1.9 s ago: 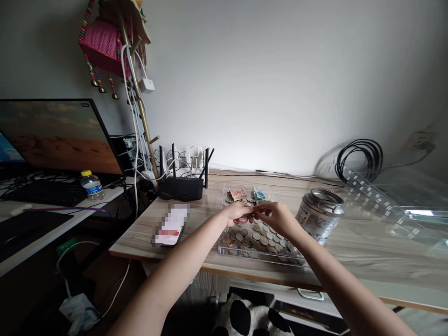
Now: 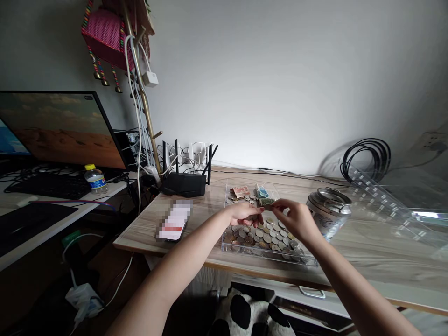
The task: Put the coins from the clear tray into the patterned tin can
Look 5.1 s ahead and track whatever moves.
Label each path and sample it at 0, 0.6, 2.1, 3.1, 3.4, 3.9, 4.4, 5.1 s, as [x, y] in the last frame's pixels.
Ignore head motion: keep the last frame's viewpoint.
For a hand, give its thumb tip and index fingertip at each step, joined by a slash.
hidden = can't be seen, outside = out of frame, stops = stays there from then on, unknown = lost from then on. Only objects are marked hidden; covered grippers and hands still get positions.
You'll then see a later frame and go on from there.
handful of coins: [249, 217] [248, 214] [249, 214] [247, 212] [246, 215] [242, 204] [244, 209] [246, 214]
metal coin: [267, 208] [334, 195] hidden hidden hidden hidden hidden hidden
metal coin: hidden hidden hidden hidden [254, 213] [325, 189] [325, 191] hidden
left hand: [266, 208]/[263, 223] [256, 210]/[258, 210] [259, 209]/[264, 214] [254, 196]/[260, 209] [255, 195]/[258, 211] [247, 195]/[251, 199] [251, 206]/[255, 202] [261, 203]/[263, 202]
right hand: [273, 208]/[271, 209] [341, 198]/[337, 194] [316, 195]/[312, 189] [305, 200]/[298, 194] [258, 219]/[254, 219] [327, 194]/[323, 189] [335, 195]/[335, 192] [258, 211]/[258, 217]

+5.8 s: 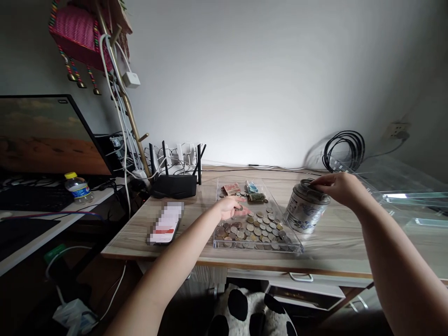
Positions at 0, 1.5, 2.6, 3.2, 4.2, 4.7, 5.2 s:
left hand: [242, 208]/[246, 201] [242, 194]/[248, 199] [243, 189]/[254, 201] [239, 193]/[243, 195] [250, 220]/[244, 214] [249, 214]/[243, 216] [248, 206]/[248, 209]
right hand: [314, 187]/[311, 184] [315, 184]/[312, 182] [314, 182]/[312, 181] [273, 204]/[268, 198] [259, 233]/[264, 231] [281, 242]/[271, 238] [278, 244]/[274, 242]

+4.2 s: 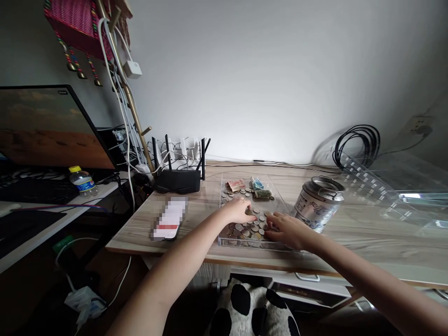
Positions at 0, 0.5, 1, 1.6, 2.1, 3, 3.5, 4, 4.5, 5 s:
handful of coins: hidden hidden hidden [236, 204] [234, 198] [234, 194] [235, 194] [235, 196] [236, 198] [239, 200]
left hand: [257, 218]/[251, 212] [256, 211]/[250, 213] [255, 203]/[255, 207] [246, 188]/[253, 202] [237, 188]/[239, 193] stops
right hand: [267, 232]/[271, 230] [291, 242]/[279, 238] [287, 244]/[283, 241] [241, 202]/[239, 203] [239, 228]/[241, 211] [240, 235]/[237, 233] [221, 241]/[233, 241] [229, 236]/[231, 237] [228, 234]/[231, 234] [239, 193]/[241, 197]

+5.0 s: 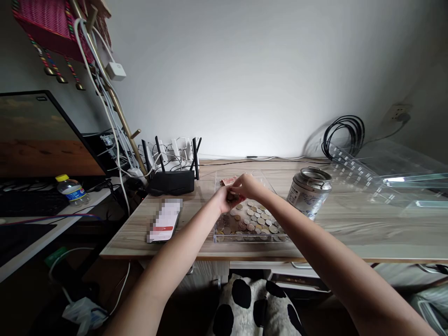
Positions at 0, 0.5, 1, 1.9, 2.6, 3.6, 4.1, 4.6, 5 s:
handful of coins: [232, 197] [230, 194] [230, 195] [236, 200] [239, 208] [237, 204] [235, 197] [235, 202] [236, 202]
metal coin: hidden hidden hidden hidden hidden [248, 194] [312, 171] stops
left hand: [235, 186]/[238, 188] [234, 187]/[235, 189] [234, 188]/[234, 189] [244, 185]/[245, 198] [255, 198]/[253, 208] [252, 195]/[254, 200] [240, 193]/[243, 195] [242, 196]/[245, 196] [247, 193]/[247, 197]
right hand: [231, 189]/[234, 193] [305, 171]/[305, 169] [295, 172]/[292, 169] [244, 189]/[246, 193] [254, 195]/[251, 197] [253, 194]/[250, 195] [310, 171]/[312, 169] [315, 172]/[314, 172] [311, 175]/[311, 175]

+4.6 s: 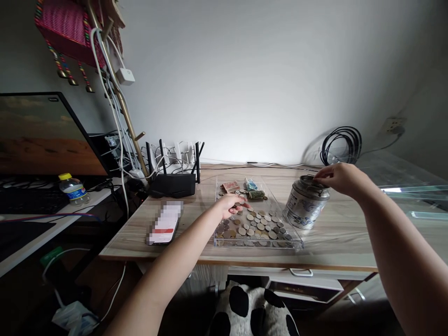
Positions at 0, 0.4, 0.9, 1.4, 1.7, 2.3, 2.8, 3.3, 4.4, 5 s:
metal coin: hidden hidden [249, 200] [316, 175] [312, 180] hidden hidden hidden hidden hidden
metal coin: hidden hidden hidden hidden hidden hidden [242, 199] [300, 172] hidden hidden
metal coin: hidden hidden hidden hidden hidden hidden hidden hidden [243, 200] [311, 182]
left hand: [244, 200]/[246, 200] [248, 198]/[248, 202] [249, 195]/[249, 202] [239, 193]/[246, 197] [237, 194]/[244, 196] [239, 191]/[244, 195] [241, 194]/[242, 197] [243, 192]/[243, 200] [247, 198]/[244, 202] [241, 197]/[243, 200]
right hand: [314, 179]/[314, 180] [311, 182]/[311, 182] [250, 201]/[250, 203] [320, 175]/[318, 174] [314, 181]/[311, 180] [250, 203]/[243, 200] [245, 200]/[244, 205] [299, 175]/[297, 171] [253, 204]/[245, 203] [316, 181]/[312, 180]

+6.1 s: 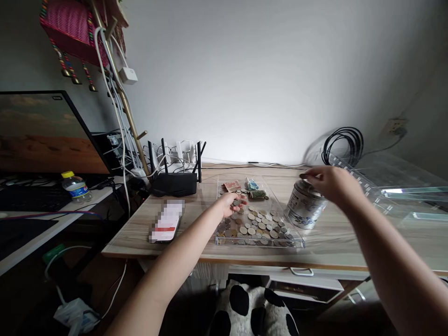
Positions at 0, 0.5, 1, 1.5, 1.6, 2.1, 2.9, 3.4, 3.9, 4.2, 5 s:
metal coin: hidden hidden [255, 196] [311, 180] [311, 179] hidden hidden hidden hidden hidden hidden
metal coin: hidden hidden hidden hidden hidden hidden hidden hidden hidden [244, 205] [314, 181]
left hand: [243, 199]/[246, 199] [250, 198]/[248, 201] [249, 194]/[254, 202] [242, 196]/[245, 196] [243, 196]/[245, 196] [250, 195]/[248, 199] [240, 200]/[244, 196] [246, 201]/[246, 198] [245, 196]/[246, 196] [245, 200]/[248, 200] [246, 208]/[252, 204]
right hand: [301, 181]/[300, 180] [304, 175]/[301, 172] [260, 196]/[258, 195] [315, 182]/[312, 179] [314, 181]/[311, 179] [265, 193]/[261, 188] [318, 181]/[314, 179] [304, 181]/[303, 174] [249, 206]/[246, 208] [248, 208]/[244, 209] [316, 181]/[313, 181]

